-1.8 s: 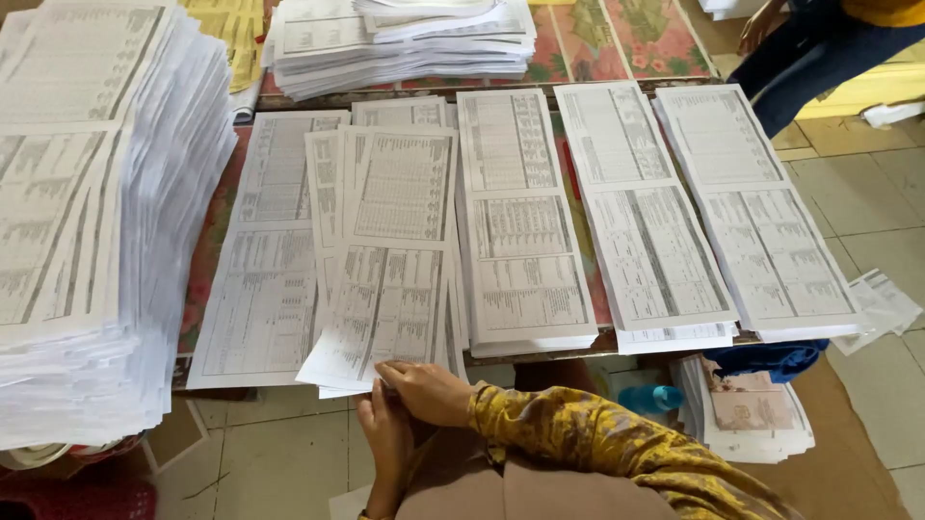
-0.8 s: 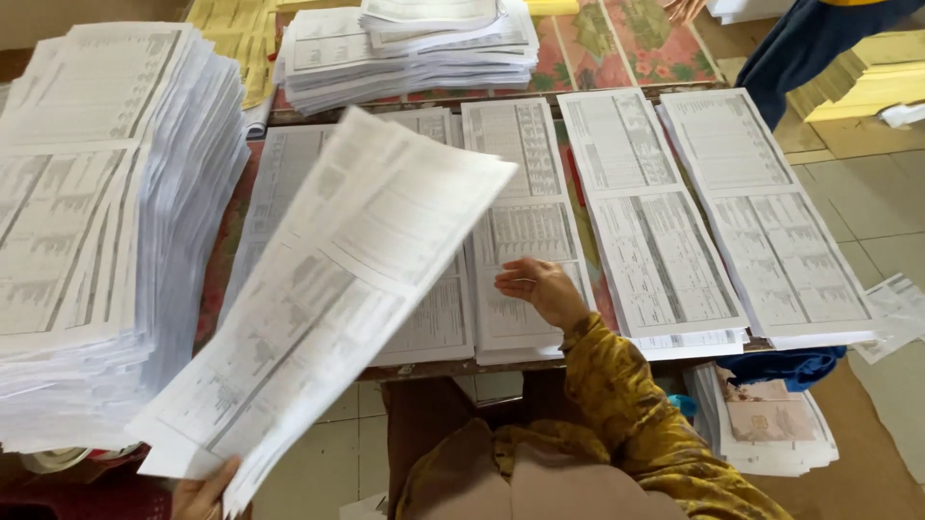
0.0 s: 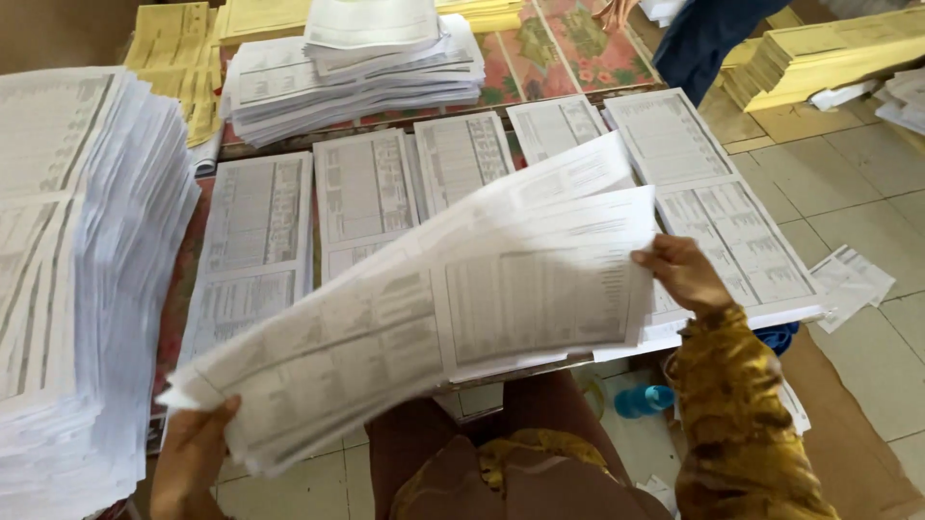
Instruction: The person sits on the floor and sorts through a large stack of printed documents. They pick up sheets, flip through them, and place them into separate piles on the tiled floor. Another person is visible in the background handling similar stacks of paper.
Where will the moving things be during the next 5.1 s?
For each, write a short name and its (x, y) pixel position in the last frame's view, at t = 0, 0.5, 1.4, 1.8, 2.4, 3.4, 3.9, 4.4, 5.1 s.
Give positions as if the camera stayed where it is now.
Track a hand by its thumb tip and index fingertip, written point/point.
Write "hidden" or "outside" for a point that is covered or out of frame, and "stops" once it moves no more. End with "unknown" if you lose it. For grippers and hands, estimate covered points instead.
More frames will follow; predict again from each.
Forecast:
set of long printed forms: (431, 311) (472, 295) (474, 328) (472, 311) (469, 294) outside outside hidden hidden
set of long printed forms: (697, 183) (697, 183) (697, 183) (697, 183) (697, 183) (697, 183) (697, 183) (697, 183) (718, 193)
left hand: (234, 398)/(242, 381) (300, 348)/(304, 338) (335, 345)/(318, 343) (309, 332)/(310, 318) (302, 340)/(306, 326) outside outside (215, 348)/(205, 331) (611, 345)/(613, 337)
right hand: (632, 255)/(624, 253) (641, 286)/(639, 276) (616, 292)/(620, 272) (628, 272)/(629, 265) (650, 288)/(645, 278) (630, 293)/(622, 292) (631, 291)/(626, 293) (760, 317)/(765, 277) (692, 296)/(685, 281)

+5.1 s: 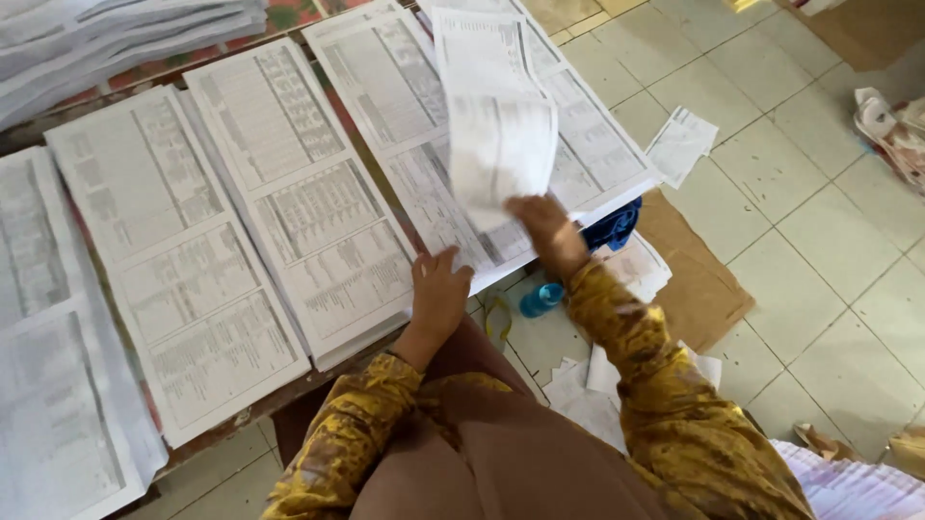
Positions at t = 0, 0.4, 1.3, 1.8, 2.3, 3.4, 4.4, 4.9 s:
set of long printed forms: (499, 108) (431, 134) (257, 208) (170, 249) (134, 277) (116, 314) (85, 366) (225, 431)
left hand: (467, 283)/(466, 275) (421, 282)/(403, 251) (280, 369)/(216, 334) (228, 417)/(228, 416) (140, 512)/(98, 491) (233, 479)/(205, 460) outside outside
right hand: (517, 219)/(506, 206) (527, 220)/(515, 206) (366, 230)/(317, 211) (231, 426)/(221, 404) (222, 270)/(225, 273) (208, 432)/(162, 451) (286, 281)/(284, 289) (393, 179)/(364, 218)

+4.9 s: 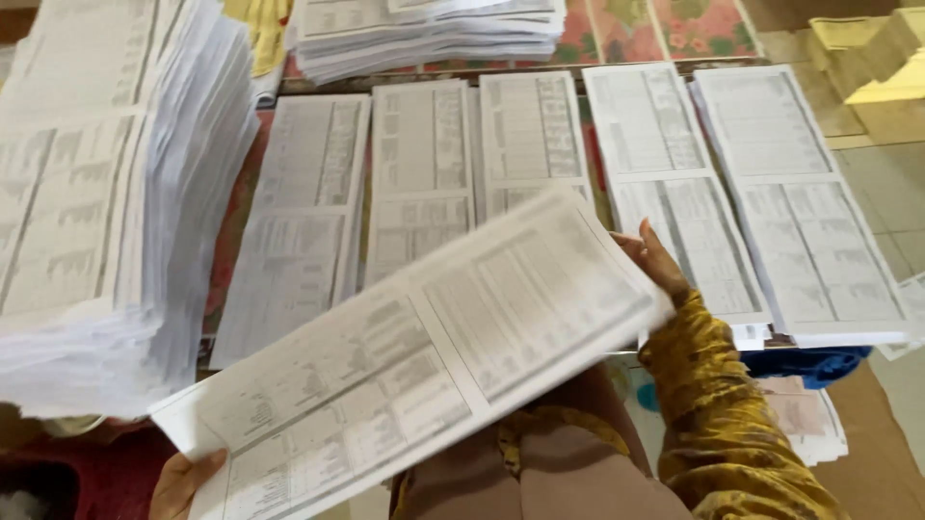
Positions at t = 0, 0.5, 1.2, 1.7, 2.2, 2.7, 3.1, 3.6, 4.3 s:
set of long printed forms: (426, 354) (528, 261) (531, 294) (525, 310) (528, 253) (544, 263) (482, 266) outside outside
left hand: (223, 452)/(241, 435) (282, 320)/(291, 290) (377, 289)/(369, 291) (403, 300)/(370, 297) (341, 288)/(343, 267) (356, 309)/(366, 307) (279, 336)/(290, 314) outside (89, 476)/(81, 435)
right hand: (643, 216)/(592, 238) (787, 263)/(785, 239) (694, 281)/(708, 265) (685, 295)/(699, 273) (752, 270)/(748, 259) (741, 291)/(740, 286) (745, 257)/(722, 242) (705, 282)/(698, 280) (703, 279)/(696, 276)

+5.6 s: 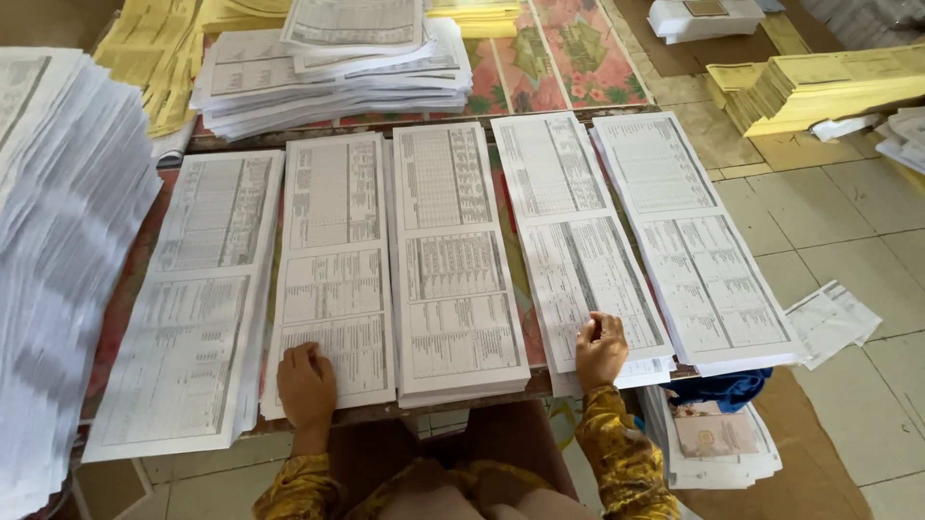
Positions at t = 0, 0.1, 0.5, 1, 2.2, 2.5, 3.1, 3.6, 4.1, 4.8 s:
set of long printed forms: (682, 215) (682, 215) (682, 215) (682, 215) (682, 215) (682, 215) (682, 215) (688, 236) (618, 230) (575, 230)
left hand: (317, 356)/(314, 345) (316, 356)/(313, 346) (316, 355)/(313, 347) (314, 356)/(313, 349) (316, 356)/(316, 346) (317, 357)/(316, 346) (316, 359)/(314, 346) (467, 339)/(467, 317) (568, 384)/(573, 370) (560, 381)/(571, 378)
right hand: (594, 322)/(592, 315) (593, 323)/(591, 315) (590, 320)/(589, 318) (591, 323)/(589, 318) (590, 324)/(588, 315) (591, 324)/(588, 316) (658, 320)/(661, 302) (741, 349)/(738, 353) (623, 342)/(614, 330) (591, 364)/(584, 344)

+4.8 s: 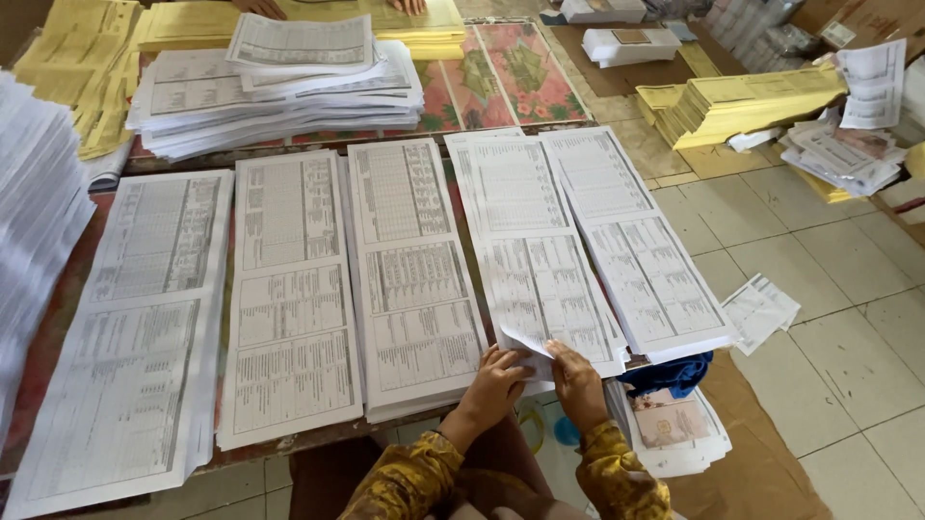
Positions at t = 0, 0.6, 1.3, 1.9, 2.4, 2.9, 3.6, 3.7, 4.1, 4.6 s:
set of long printed forms: (529, 237) (531, 236) (532, 235) (531, 235) (529, 236) (530, 241) (400, 256) (402, 256) (398, 257) (395, 261)
left hand: (525, 380)/(536, 377) (526, 380)/(534, 374) (526, 387)/(529, 376) (526, 378)/(523, 372) (523, 366)/(522, 355) (432, 401)/(416, 359) (397, 412)/(395, 390) (398, 408)/(399, 388) (397, 393)/(399, 394) (395, 391)/(394, 397)
right hand: (553, 361)/(545, 344) (548, 357)/(544, 342) (538, 358)/(541, 341) (522, 375)/(537, 341) (541, 365)/(537, 344) (595, 320)/(589, 329) (431, 398)/(416, 375) (430, 398)/(414, 375) (412, 400)/(411, 376) (415, 397)/(413, 380)

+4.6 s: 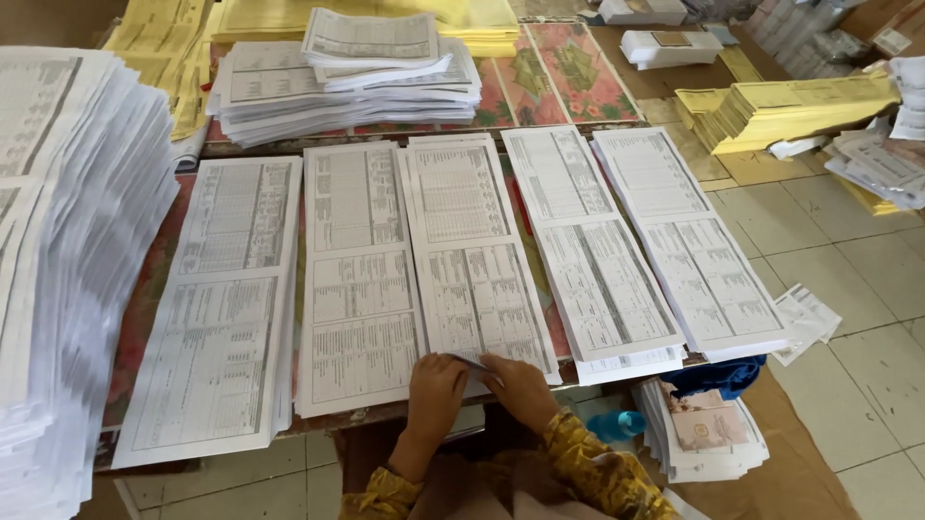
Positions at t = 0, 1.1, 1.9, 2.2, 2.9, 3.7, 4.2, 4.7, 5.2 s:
left hand: (466, 370)/(465, 375) (469, 387)/(469, 381) (464, 386)/(466, 387) (457, 387)/(461, 387) (463, 373)/(470, 370) (469, 363)/(472, 355) (468, 364)/(475, 357) (456, 372)/(458, 364) (466, 368)/(467, 365)
right hand: (481, 378)/(480, 362) (481, 386)/(481, 365) (484, 386)/(486, 369) (487, 376)/(483, 365) (523, 381)/(479, 345) (498, 369)/(482, 356) (492, 373)/(481, 356) (487, 375)/(481, 363) (484, 380)/(480, 364)

